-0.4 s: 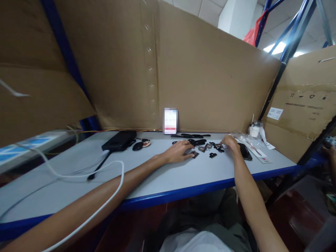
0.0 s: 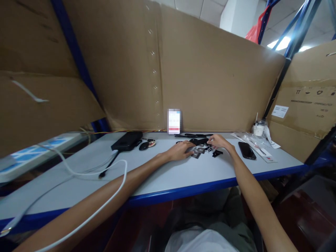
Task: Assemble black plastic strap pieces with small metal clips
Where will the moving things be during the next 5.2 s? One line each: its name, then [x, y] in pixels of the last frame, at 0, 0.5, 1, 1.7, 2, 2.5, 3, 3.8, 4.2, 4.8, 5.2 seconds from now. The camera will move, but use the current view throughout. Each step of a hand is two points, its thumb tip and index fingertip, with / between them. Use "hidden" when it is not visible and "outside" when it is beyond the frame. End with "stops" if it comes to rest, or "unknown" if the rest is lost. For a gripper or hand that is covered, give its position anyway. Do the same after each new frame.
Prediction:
black plastic strap: [196, 141] [196, 141] [195, 142] [185, 141] [184, 141] [181, 141] [181, 141] [181, 141] [180, 138] [178, 135] [176, 136]
small black plastic clip: [217, 153] [217, 153] [217, 153] [217, 153] [217, 153] [217, 153] [201, 155] hidden hidden [209, 152] [209, 152]
square metal clip: [196, 154] [199, 153] [198, 154] [198, 154] [198, 154] [198, 154] [198, 154] [198, 154] [198, 154] [198, 154] [218, 147]
left hand: [194, 152]/[197, 148] [198, 155]/[199, 147] [191, 146]/[194, 142] [180, 144]/[184, 140] [191, 146]/[194, 141] [200, 159]/[200, 146] [201, 154]/[202, 147] [185, 144]/[183, 141] [184, 143]/[182, 141] [188, 140]/[183, 142] [189, 140]/[185, 142]
right hand: [207, 143]/[209, 144] [220, 142]/[220, 142] [205, 138]/[205, 140] [209, 154]/[198, 153] [210, 143]/[205, 143] [201, 147]/[206, 148] [204, 157]/[211, 157] [176, 167]/[170, 160] [202, 151]/[197, 147] [229, 145]/[228, 147] [222, 150]/[218, 150]

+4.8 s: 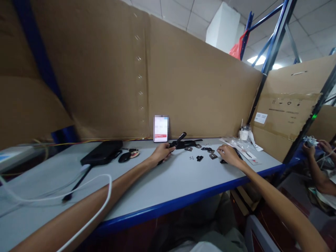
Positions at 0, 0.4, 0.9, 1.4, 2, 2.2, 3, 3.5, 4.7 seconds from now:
black plastic strap: [174, 145] [174, 147] [163, 139] [184, 147] [186, 150] [191, 151] [201, 153] [191, 158] [201, 162]
square metal clip: [213, 156] [208, 153] stops
left hand: [177, 147]/[171, 149] [177, 147]/[173, 150] [176, 148]/[172, 149] [177, 149]/[174, 151] [173, 149]/[176, 150] [174, 148]/[176, 150] [179, 150]/[178, 153] [184, 154]/[182, 156] [195, 164]/[191, 166]
right hand: [219, 150]/[217, 152] [212, 155]/[208, 156] [209, 138]/[206, 139] [199, 145]/[196, 145] [200, 147]/[199, 148] [198, 151]/[195, 150] [191, 157]/[191, 157] [194, 145]/[197, 146] [206, 160]/[208, 162]

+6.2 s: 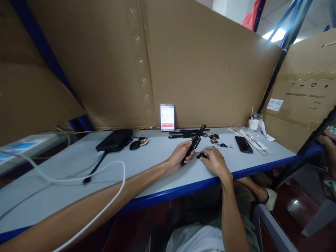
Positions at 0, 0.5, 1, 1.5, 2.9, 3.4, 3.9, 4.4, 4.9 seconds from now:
black plastic strap: [194, 143] [201, 149] [204, 150] [205, 151] [196, 142] [197, 144] [198, 144] [199, 145] [204, 149]
small black plastic clip: [202, 155] [207, 149] [205, 150] [206, 151] hidden hidden hidden hidden hidden
square metal clip: [214, 141] [214, 141] [214, 141] [214, 141] [214, 141] [215, 142] [210, 141] [205, 150] [207, 152]
left hand: [195, 142]/[192, 148] [201, 147]/[197, 154] [206, 152]/[200, 158] [208, 153]/[199, 159] [199, 144]/[193, 150] [199, 144]/[193, 151] [197, 144]/[194, 150] [200, 145]/[195, 151] [205, 149]/[202, 156]
right hand: [202, 159]/[201, 154] [208, 148]/[209, 150] [205, 151]/[212, 149] [204, 151]/[210, 152] [231, 144]/[229, 144] [212, 143]/[217, 143] [211, 141]/[213, 142] [209, 148]/[210, 153] [207, 150]/[207, 154]

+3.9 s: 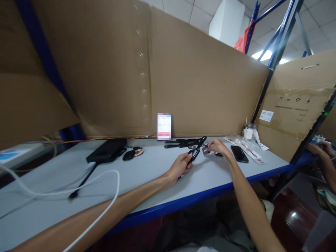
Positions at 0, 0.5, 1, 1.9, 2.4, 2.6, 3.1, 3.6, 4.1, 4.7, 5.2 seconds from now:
black plastic strap: [194, 153] [196, 154] [201, 159] [200, 159] [198, 158] stops
square metal clip: [206, 150] [202, 160] [203, 162] [202, 160] hidden hidden hidden hidden hidden hidden hidden
small silver screw: [227, 155] [227, 155] [227, 155] [227, 155] [227, 155] [226, 154] [219, 158] [209, 165] [210, 163] [212, 161] [198, 153]
left hand: [194, 153]/[190, 159] [197, 154]/[192, 160] [202, 158]/[198, 165] [202, 158]/[197, 167] [200, 158]/[192, 164] stops
right hand: [207, 150]/[209, 150] [206, 157]/[206, 163] [203, 159]/[204, 164] [202, 161]/[203, 164] [233, 155]/[230, 154] [228, 156]/[223, 153] [225, 159]/[218, 158] [212, 165]/[208, 163] [211, 165]/[207, 161] [211, 162]/[210, 164] [199, 149]/[198, 151]

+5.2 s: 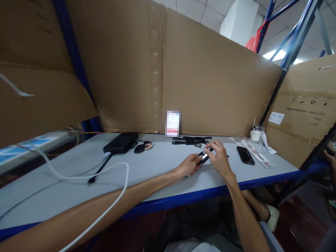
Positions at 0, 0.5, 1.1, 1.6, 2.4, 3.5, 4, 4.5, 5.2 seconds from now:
black plastic strap: [204, 157] [202, 158] [200, 160] [194, 152] [192, 154] [194, 156] stops
left hand: [205, 155]/[200, 161] [205, 155]/[199, 162] [205, 156]/[199, 162] [193, 153]/[193, 152] [192, 155]/[192, 153] stops
right hand: [206, 148]/[205, 150] [204, 151]/[202, 153] [202, 152]/[200, 154] [196, 147]/[196, 149] [192, 150]/[196, 151] [193, 151]/[196, 152] [193, 147]/[196, 153] stops

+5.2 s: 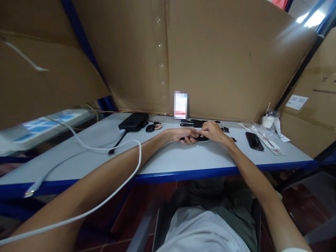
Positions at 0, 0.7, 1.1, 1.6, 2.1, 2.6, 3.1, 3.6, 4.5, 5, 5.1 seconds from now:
black plastic strap: [201, 139] [202, 138] [202, 138] [202, 139] [202, 139] [198, 138] [203, 136] [220, 125] [231, 126] [235, 128] [235, 128]
left hand: [199, 138]/[198, 137] [200, 138]/[200, 137] [200, 139]/[202, 138] [201, 140]/[198, 138] [201, 140]/[199, 138] [200, 140]/[203, 139] [201, 134]/[206, 134] [195, 121]/[197, 129] [197, 129]/[198, 131] [193, 128]/[196, 123] [193, 130]/[194, 124]
right hand: [198, 130]/[204, 137] [200, 129]/[204, 135] [202, 130]/[206, 135] [199, 135]/[205, 136] [199, 135]/[204, 136] [200, 133]/[202, 133] [202, 126]/[209, 131] [226, 116]/[226, 123] [232, 124]/[232, 125] [211, 128]/[213, 125] [206, 129]/[207, 124]

